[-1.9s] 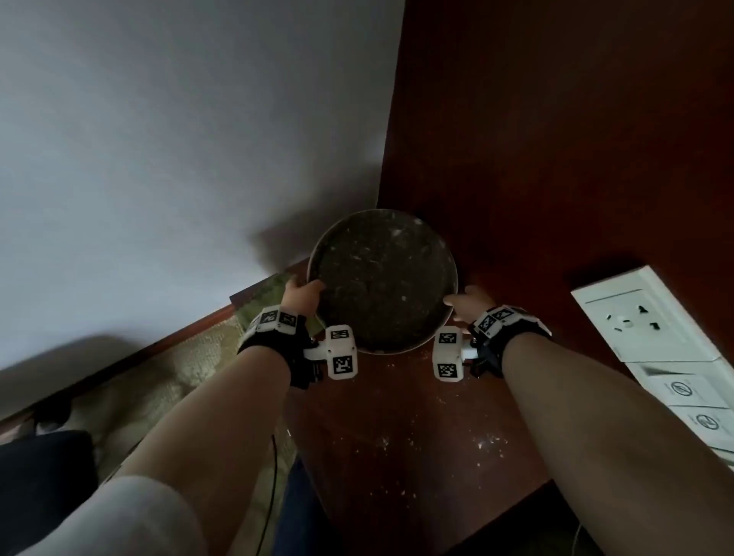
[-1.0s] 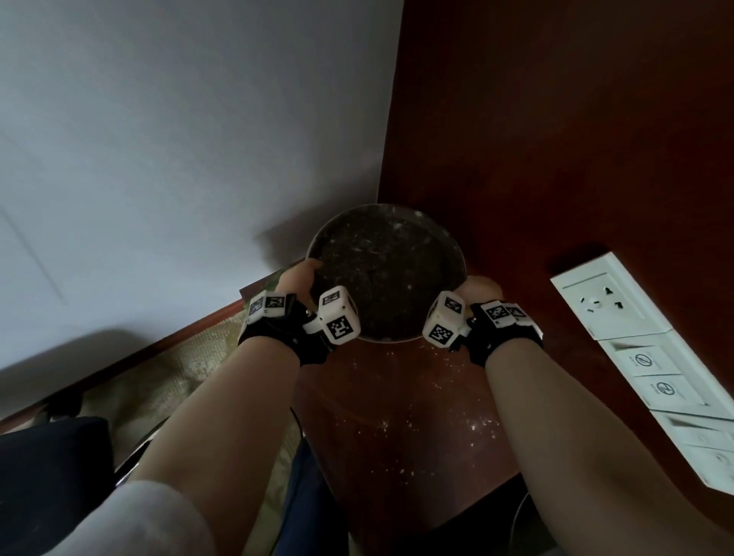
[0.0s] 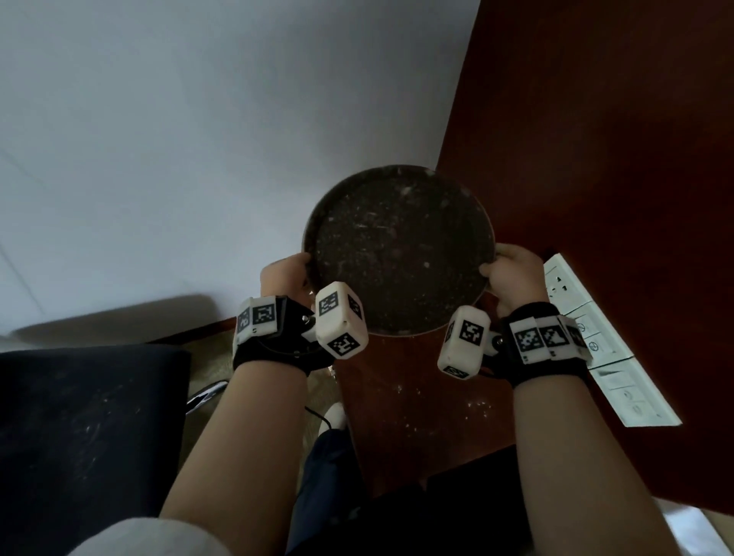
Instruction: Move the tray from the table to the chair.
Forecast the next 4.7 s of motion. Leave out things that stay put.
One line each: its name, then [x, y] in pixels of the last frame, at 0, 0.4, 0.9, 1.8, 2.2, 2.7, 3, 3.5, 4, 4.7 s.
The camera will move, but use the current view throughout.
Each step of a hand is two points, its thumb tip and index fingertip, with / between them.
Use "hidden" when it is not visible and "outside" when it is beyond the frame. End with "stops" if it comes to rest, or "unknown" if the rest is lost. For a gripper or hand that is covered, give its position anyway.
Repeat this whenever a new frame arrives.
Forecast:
round dark brown tray: [399, 250] [370, 284] [279, 325] [147, 355] [118, 349] [80, 403] [88, 428] [96, 447] [106, 434] [89, 426]
left hand: [313, 260]/[323, 266] [273, 314]/[283, 317] [148, 372]/[168, 375] outside/[22, 429] outside outside outside outside/[6, 491] [8, 469]/[28, 473] outside
right hand: [483, 268]/[474, 249] [459, 301]/[450, 277] [350, 349]/[348, 322] [194, 350]/[192, 330] [153, 335]/[152, 318] [101, 408]/[111, 386] [111, 433]/[130, 413] [126, 446]/[138, 431] [119, 440]/[147, 419] [30, 420]/[46, 408]

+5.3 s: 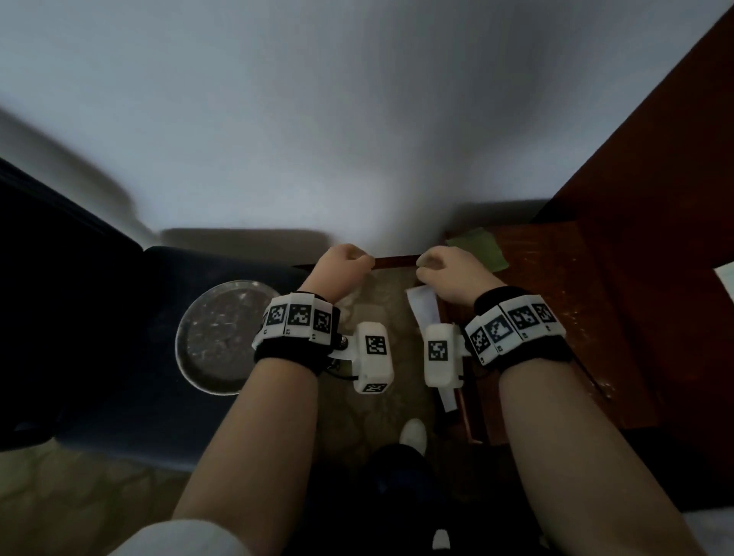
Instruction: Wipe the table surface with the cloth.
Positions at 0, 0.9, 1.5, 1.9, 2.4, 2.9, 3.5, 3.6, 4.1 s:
green cloth: [479, 250] [479, 250] [479, 250] [479, 250] [477, 251] [474, 255] [475, 247] [483, 245] [510, 242]
left hand: [370, 258]/[372, 260] [476, 198]/[470, 205] [469, 196]/[465, 206] [480, 197]/[473, 201] [471, 242]/[472, 233] [455, 248]/[460, 237] [454, 241]/[460, 227] [461, 244]/[465, 228] [476, 257]/[485, 232]
right hand: [418, 268]/[415, 263] [519, 210]/[514, 210] [516, 219]/[514, 223] [513, 226]/[512, 222] [485, 251]/[493, 234] [462, 257]/[464, 239] [461, 247]/[467, 231] [470, 245]/[478, 230] [494, 238]/[510, 230]

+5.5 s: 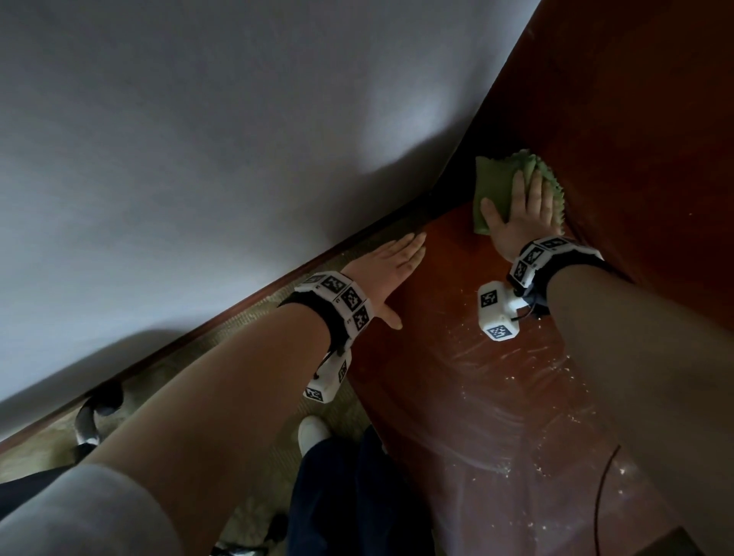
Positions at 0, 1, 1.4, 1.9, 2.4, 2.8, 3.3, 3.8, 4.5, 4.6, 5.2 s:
green cloth: [517, 195] [512, 262] [463, 293] [412, 334] [382, 365] [398, 388] [423, 381] [446, 371] [520, 319] [527, 312] [557, 267]
left hand: [404, 321]/[422, 241] [393, 332]/[405, 266] [385, 330]/[396, 271] [361, 319]/[373, 281] [341, 318]/[356, 285] [357, 316]/[366, 281] [372, 319]/[380, 281] [400, 307]/[405, 267] [450, 285]/[444, 238] [459, 281]/[452, 235] [494, 271]/[480, 217]
right hand: [484, 200]/[519, 174] [474, 264]/[513, 242] [426, 301]/[463, 271] [377, 347]/[407, 309] [352, 383]/[373, 340] [377, 413]/[389, 361] [389, 394]/[405, 351] [411, 380]/[425, 337] [485, 329]/[500, 288] [493, 321]/[506, 280] [519, 272]/[535, 238]

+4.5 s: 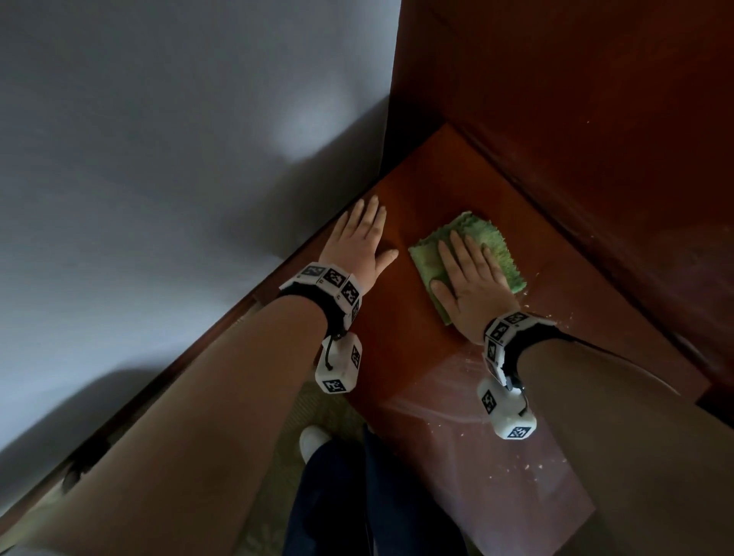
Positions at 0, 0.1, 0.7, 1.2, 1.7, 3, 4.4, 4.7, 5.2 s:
green cloth: [466, 265] [471, 256] [491, 209] [495, 201] [529, 234] [504, 311] [395, 377] [380, 377] [380, 401]
left hand: [395, 249]/[380, 206] [402, 243]/[387, 201] [433, 226]/[410, 179] [442, 223]/[413, 171] [453, 243]/[415, 179] [420, 298]/[404, 225] [336, 343]/[335, 287] [329, 345]/[327, 291] [332, 345]/[327, 292]
right hand: [434, 282]/[442, 241] [440, 273]/[447, 232] [457, 222]/[467, 187] [462, 209]/[473, 175] [496, 236]/[513, 203] [468, 305]/[501, 278] [354, 378]/[392, 339] [341, 381]/[370, 341] [345, 415]/[362, 365]

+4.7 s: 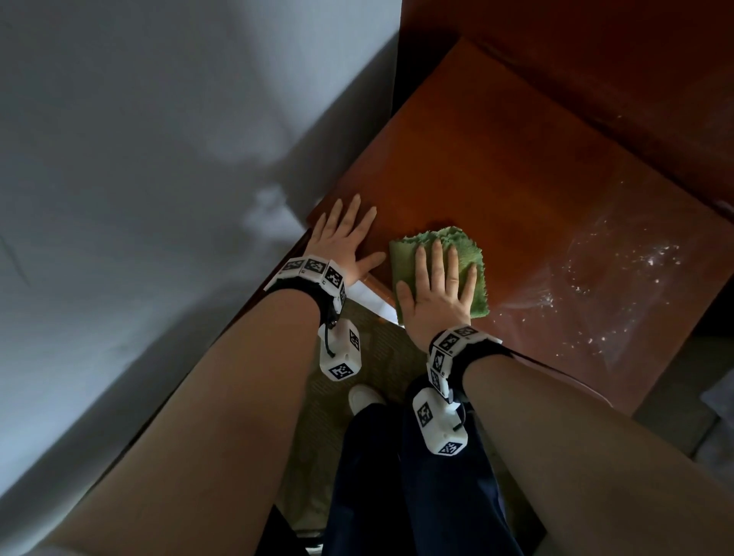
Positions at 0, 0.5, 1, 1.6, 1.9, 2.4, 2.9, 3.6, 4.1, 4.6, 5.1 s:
green cloth: [438, 274] [442, 294] [473, 318] [505, 305] [524, 280] [547, 253] [588, 215] [613, 167] [615, 165] [646, 185] [659, 194]
left hand: [384, 255]/[374, 208] [387, 254]/[373, 209] [410, 264]/[385, 221] [444, 253]/[407, 203] [468, 240]/[435, 188] [497, 223]/[461, 174] [522, 195]/[472, 150] [548, 174]/[479, 127] [556, 169]/[480, 123] [556, 171]/[486, 132] [544, 187]/[482, 148]
right hand: [402, 281]/[423, 245] [412, 309]/[418, 269] [444, 333]/[445, 293] [477, 320]/[474, 280] [492, 293]/[495, 255] [524, 267]/[509, 232] [559, 228]/[554, 193] [582, 176]/[584, 144] [585, 169]/[589, 138] [614, 186]/[625, 154] [625, 197]/[637, 166]

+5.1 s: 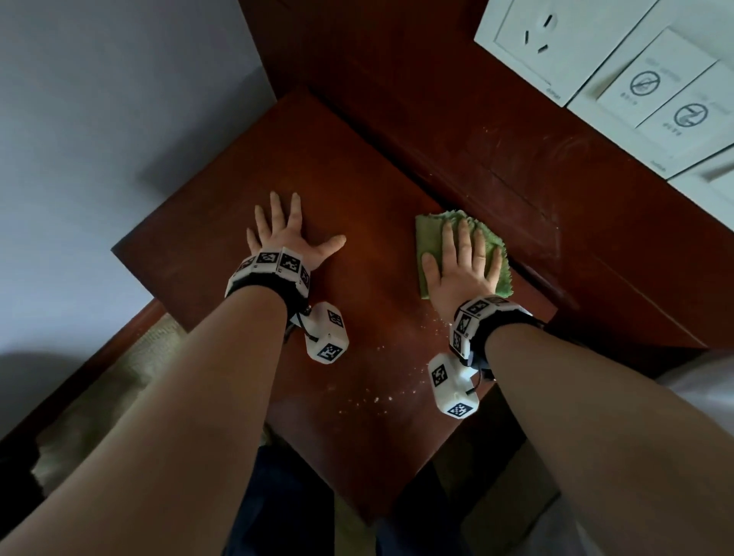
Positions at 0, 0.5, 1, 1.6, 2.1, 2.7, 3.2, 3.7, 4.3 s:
green cloth: [462, 254] [461, 267] [435, 294] [377, 337] [327, 369] [303, 381] [305, 412] [335, 412] [400, 349]
left hand: [347, 237]/[296, 193] [343, 268]/[294, 220] [322, 299]/[288, 242] [298, 322]/[281, 264] [268, 334]/[260, 278] [262, 336]/[251, 286] [263, 332]/[252, 290] [286, 334]/[276, 291] [316, 294]/[299, 256]
right hand: [428, 254]/[448, 223] [426, 266]/[449, 235] [398, 291]/[428, 263] [338, 332]/[371, 302] [288, 366]/[321, 332] [262, 397]/[285, 352] [271, 432]/[278, 384] [303, 435]/[305, 381] [370, 366]/[372, 322]

